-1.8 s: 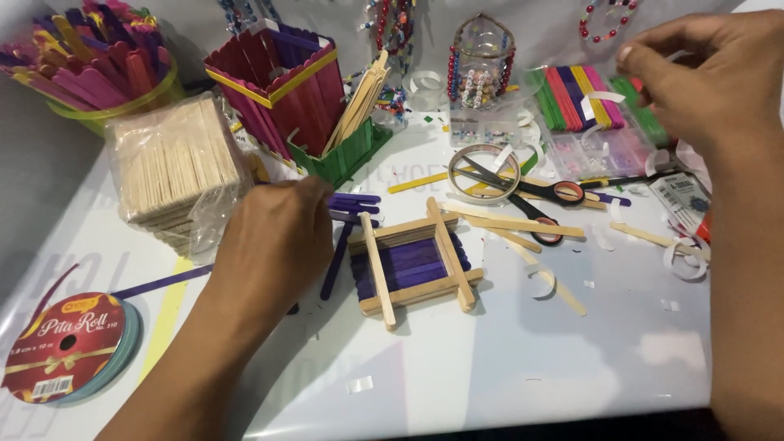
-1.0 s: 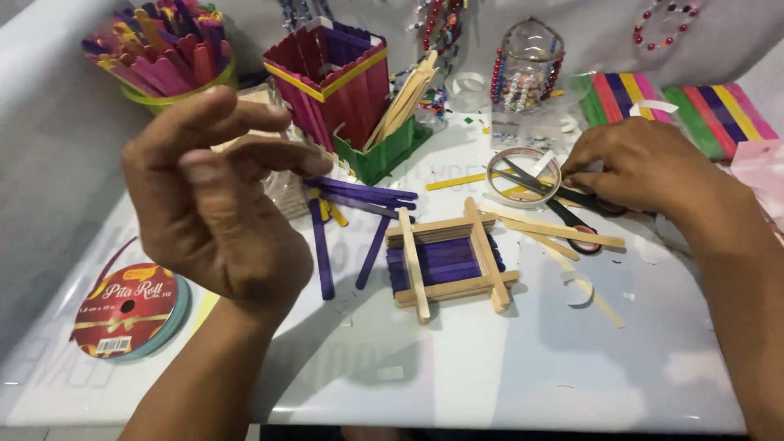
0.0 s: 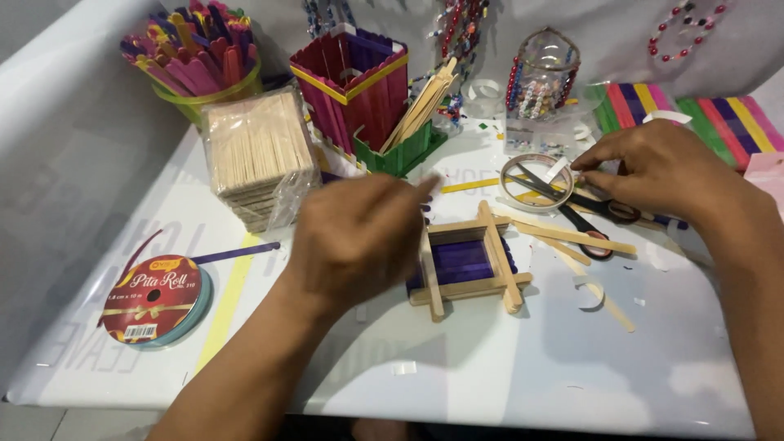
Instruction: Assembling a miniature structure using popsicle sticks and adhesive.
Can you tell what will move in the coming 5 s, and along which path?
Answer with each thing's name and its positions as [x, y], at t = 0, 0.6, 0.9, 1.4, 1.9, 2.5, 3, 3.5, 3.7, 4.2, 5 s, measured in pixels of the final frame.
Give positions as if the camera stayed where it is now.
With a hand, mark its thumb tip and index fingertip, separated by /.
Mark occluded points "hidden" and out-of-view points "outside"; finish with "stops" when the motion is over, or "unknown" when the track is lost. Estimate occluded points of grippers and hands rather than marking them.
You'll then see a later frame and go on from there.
plastic bag of plain popsicle sticks: [261, 159] [261, 159] [261, 159] [238, 156] stops
bunch of plain popsicle sticks: [420, 105] [420, 105] [420, 105] [420, 105] [408, 108] [386, 110] [387, 111] [389, 112] [390, 114] [397, 112] [397, 112]
left hand: [408, 199]/[434, 176] [424, 194]/[433, 196] [346, 163]/[367, 150] [330, 159]/[332, 184] [349, 159]/[350, 180] [339, 145]/[336, 165] [312, 122]/[324, 101] [335, 134]/[349, 125] [341, 140]/[351, 129] [383, 182]/[373, 189] [337, 220]/[348, 221]
right hand: [591, 176]/[577, 171] [594, 176]/[583, 166] [594, 176]/[583, 167] [575, 167]/[572, 147] [411, 86]/[420, 82] [389, 76]/[390, 78] [397, 66]/[397, 64] [404, 78]/[406, 82] [402, 84]/[399, 81] [427, 71]/[423, 60] [496, 67]/[495, 66]

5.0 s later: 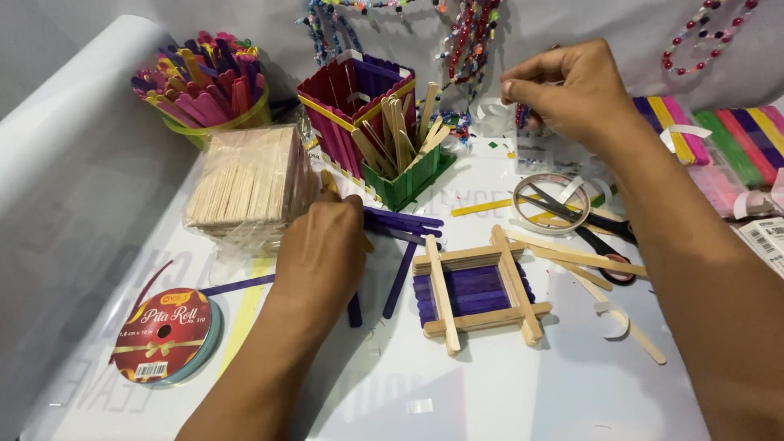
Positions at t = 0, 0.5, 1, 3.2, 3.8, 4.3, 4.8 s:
black pencil: hidden hidden hidden [694, 221] [711, 207] [726, 194] [728, 118]
bunch of purple popsicle sticks: [402, 224] [396, 226] [394, 229] [397, 244] stops
left hand: [343, 246]/[354, 246] [351, 254]/[347, 233] [340, 250]/[355, 239] [341, 235]/[367, 229] [342, 241]/[360, 243] stops
right hand: [502, 88]/[501, 86] [524, 77]/[526, 80] [521, 91]/[521, 90] outside [689, 227]/[660, 226] [723, 209]/[717, 194] outside

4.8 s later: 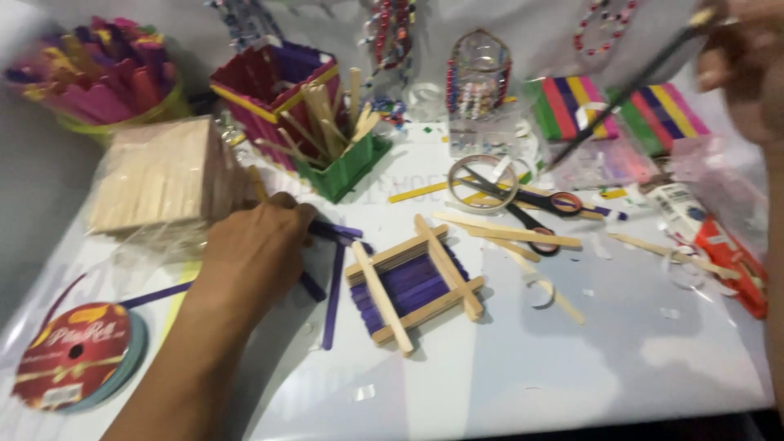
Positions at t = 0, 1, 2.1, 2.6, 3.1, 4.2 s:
black pencil: [635, 88] [427, 210] [422, 206] [431, 204] [433, 207] [440, 201]
left hand: [281, 240]/[296, 234] [282, 232]/[299, 228] [425, 195]/[429, 160] [438, 203]/[436, 191] [440, 212]/[437, 209] [452, 200]/[448, 197]
right hand: [738, 19]/[706, 16] [427, 205]/[428, 199] [424, 214]/[431, 197] [446, 213]/[441, 202] [515, 183]/[532, 198] [502, 192]/[519, 198]

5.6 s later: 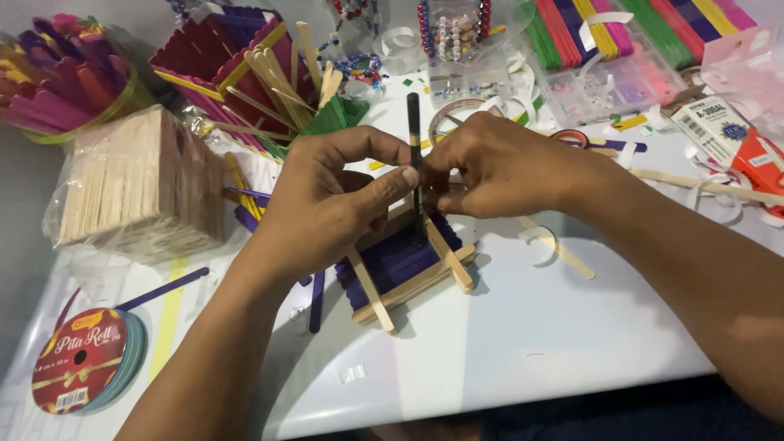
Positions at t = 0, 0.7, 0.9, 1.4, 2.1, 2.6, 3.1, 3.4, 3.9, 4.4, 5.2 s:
black pencil: [415, 169] [409, 154] [412, 160] [418, 162] stops
popsicle stick frame with purple base: [403, 260] [386, 245] [392, 241] [403, 236] [404, 237] [403, 238] [401, 238] stops
right hand: [442, 204]/[442, 207] [443, 185]/[422, 173] [460, 164]/[447, 161] [429, 197]/[438, 198] [426, 197]/[435, 196] [427, 200]/[432, 197] [427, 200]/[443, 198] [425, 202]/[436, 200] [423, 203]/[424, 197] stops

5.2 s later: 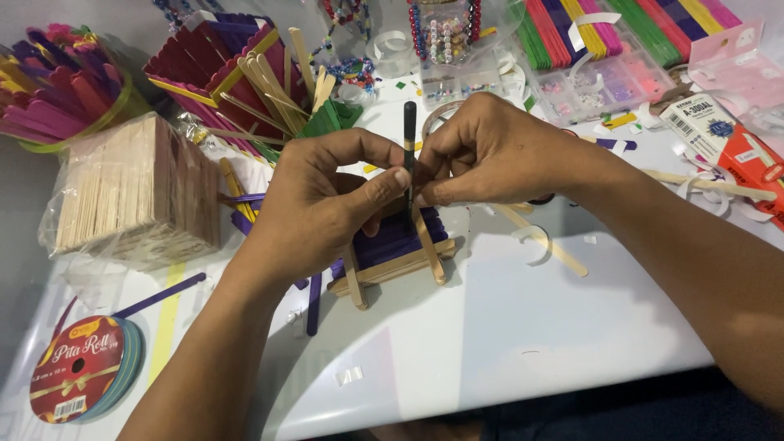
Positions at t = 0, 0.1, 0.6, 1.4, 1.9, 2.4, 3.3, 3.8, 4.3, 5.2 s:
black pencil: [409, 168] [409, 168] [408, 169] [406, 165] [395, 163] [396, 166] [397, 170] [216, 115] [223, 147] [232, 102]
popsicle stick frame with purple base: [390, 240] [390, 241] [390, 242] [389, 241] [386, 242] [386, 242] [386, 243] [374, 240] stops
left hand: [410, 173]/[405, 178] [410, 173]/[406, 180] [410, 175]/[406, 181] [409, 172]/[405, 176] [399, 170]/[396, 171] [400, 175]/[397, 175] [400, 177]/[398, 180] [213, 70]/[221, 81] [215, 92]/[199, 76] [280, 110]/[284, 91]
right hand: [417, 204]/[411, 197] [417, 203]/[412, 198] [416, 205]/[414, 200] [414, 202]/[431, 201] [412, 203]/[415, 203] [413, 206]/[424, 203] [415, 202]/[417, 199] [412, 200]/[409, 194] stops

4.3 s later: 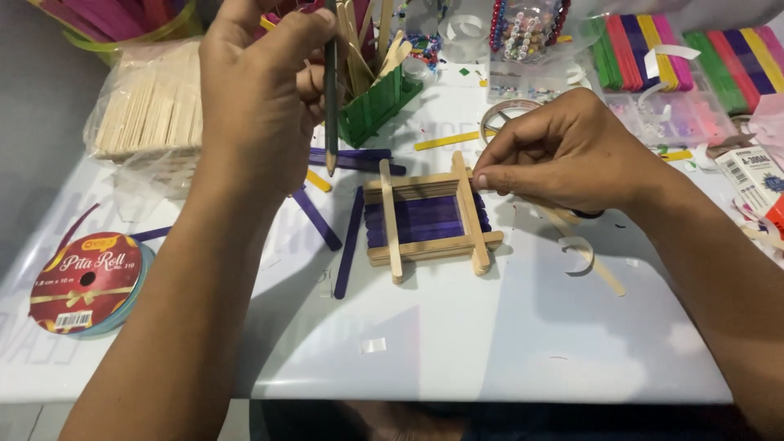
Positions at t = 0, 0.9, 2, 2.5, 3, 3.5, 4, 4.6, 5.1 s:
black pencil: [331, 80] [375, 28] [585, 62] [614, 140] hidden hidden hidden [622, 151] [622, 151]
popsicle stick frame with purple base: [428, 218] [429, 218] [430, 215] [430, 215] [430, 218] [435, 227] [438, 230] [437, 233] [436, 237]
left hand: [325, 23]/[310, 2] [399, 55]/[397, 39] [410, 67]/[420, 46] [399, 46]/[409, 47] [419, 198]/[413, 179] [422, 196]/[393, 196] [426, 206]/[394, 204] [422, 207]/[418, 197] [437, 208]/[425, 180]
right hand: [475, 181]/[476, 176] [473, 184]/[475, 179] [607, 119]/[624, 122] [653, 163]/[659, 172] [486, 199]/[477, 171] [488, 199]/[493, 184] [493, 201]/[490, 199] [481, 208]/[486, 206] [492, 205]/[484, 193]

